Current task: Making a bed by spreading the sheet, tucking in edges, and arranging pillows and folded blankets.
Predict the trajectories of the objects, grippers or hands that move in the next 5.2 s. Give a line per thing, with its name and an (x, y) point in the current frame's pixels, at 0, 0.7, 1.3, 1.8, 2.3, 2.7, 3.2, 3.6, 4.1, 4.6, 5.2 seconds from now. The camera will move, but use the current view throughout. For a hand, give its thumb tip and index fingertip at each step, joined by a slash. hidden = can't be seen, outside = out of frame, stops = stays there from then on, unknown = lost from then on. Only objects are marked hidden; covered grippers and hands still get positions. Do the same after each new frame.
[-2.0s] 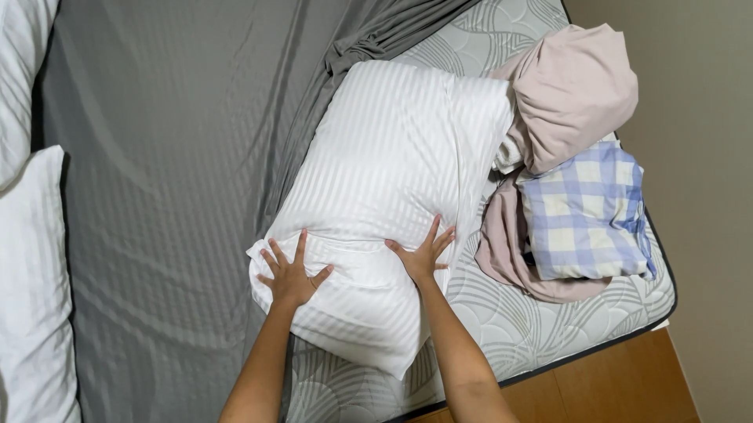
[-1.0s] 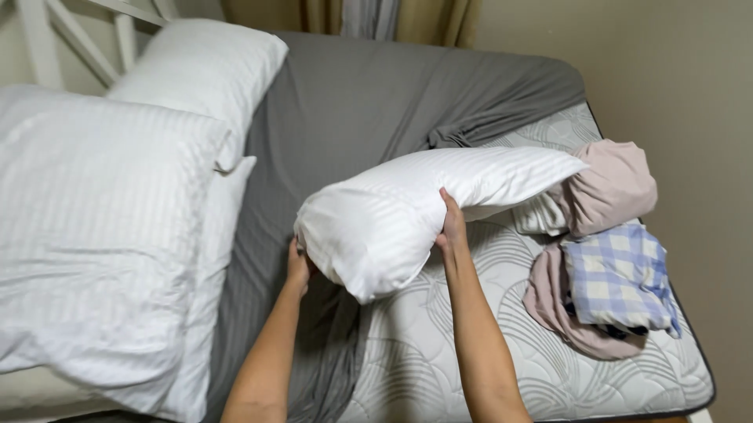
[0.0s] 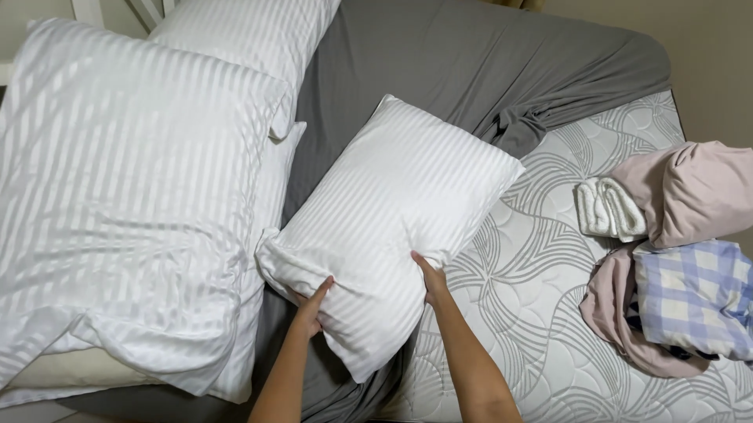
white striped pillow: (388, 229) outside (197, 8) (198, 38) (198, 38) hidden hidden hidden hidden hidden hidden
gray fitted sheet: (394, 76) (394, 76) (394, 76) (394, 76) (385, 163) (358, 199) (369, 221) (366, 239) (378, 263) (385, 290) (385, 292)
left hand: (331, 280)/(293, 288) (213, 82)/(155, 33) (215, 163)/(180, 131) (213, 164)/(183, 133) (325, 230)/(307, 204) (410, 321)/(396, 291) (424, 366)/(420, 357) (436, 387)/(429, 369) (463, 393)/(470, 376) outside (393, 415)/(403, 392)
right hand: (414, 253)/(421, 257) outside (192, 112)/(202, 71) (235, 169)/(247, 140) (417, 263)/(441, 250) (431, 266)/(428, 268) (474, 328)/(465, 332) (480, 337)/(462, 341) (519, 371)/(504, 368) (537, 414)/(524, 410) (524, 409)/(505, 399)

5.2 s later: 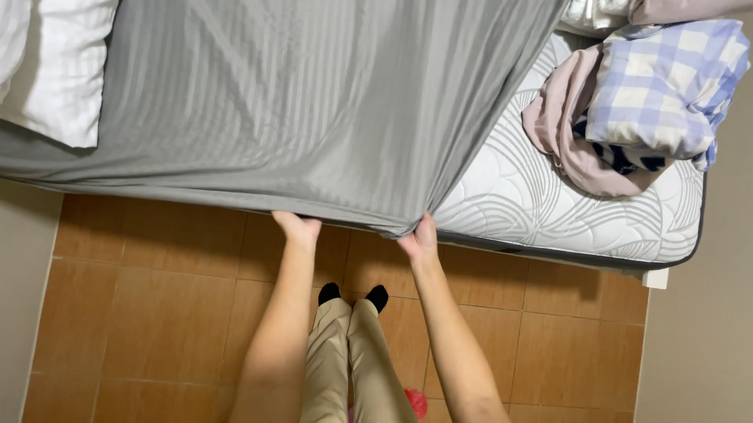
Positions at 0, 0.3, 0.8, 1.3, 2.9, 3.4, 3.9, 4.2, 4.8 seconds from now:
gray fitted sheet: (300, 94) (291, 107) (302, 102) (356, 99) (383, 55) stops
blue checked and pink blanket stack: (641, 103) (641, 103) (641, 103) (641, 103) (580, 128) (583, 152) (453, 57) (364, 68) (362, 58)
left hand: (276, 198)/(296, 185) (285, 238)/(287, 235) (392, 210)/(379, 198) (439, 242)/(427, 232) (605, 90)/(556, 95) (590, 116)/(561, 131) outside/(441, 3) (366, 24)/(325, 1) (416, 49)/outside
right hand: (420, 202)/(403, 195) (408, 238)/(387, 234) (465, 224)/(450, 216) (495, 216)/(497, 218) (624, 147)/(612, 140) (623, 172)/(606, 172) (475, 64)/(462, 65) (431, 64)/(421, 67) (511, 94)/(541, 84)

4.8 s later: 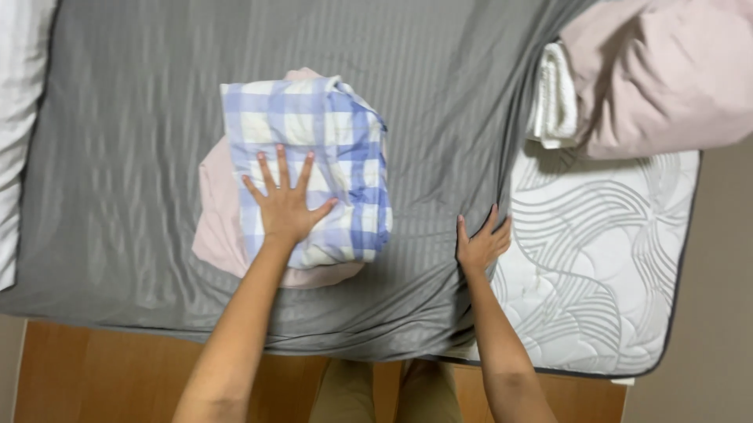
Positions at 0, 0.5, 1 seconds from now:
gray fitted sheet: (259, 59) (367, 53) (441, 95)
blue checked and pink blanket stack: (300, 179) (277, 187) (277, 187)
left hand: (336, 205)/(311, 155) (430, 197)/(405, 158) (582, 180)/(541, 163)
right hand: (459, 217)/(492, 209) (502, 231)/(510, 235) (619, 210)/(611, 210)

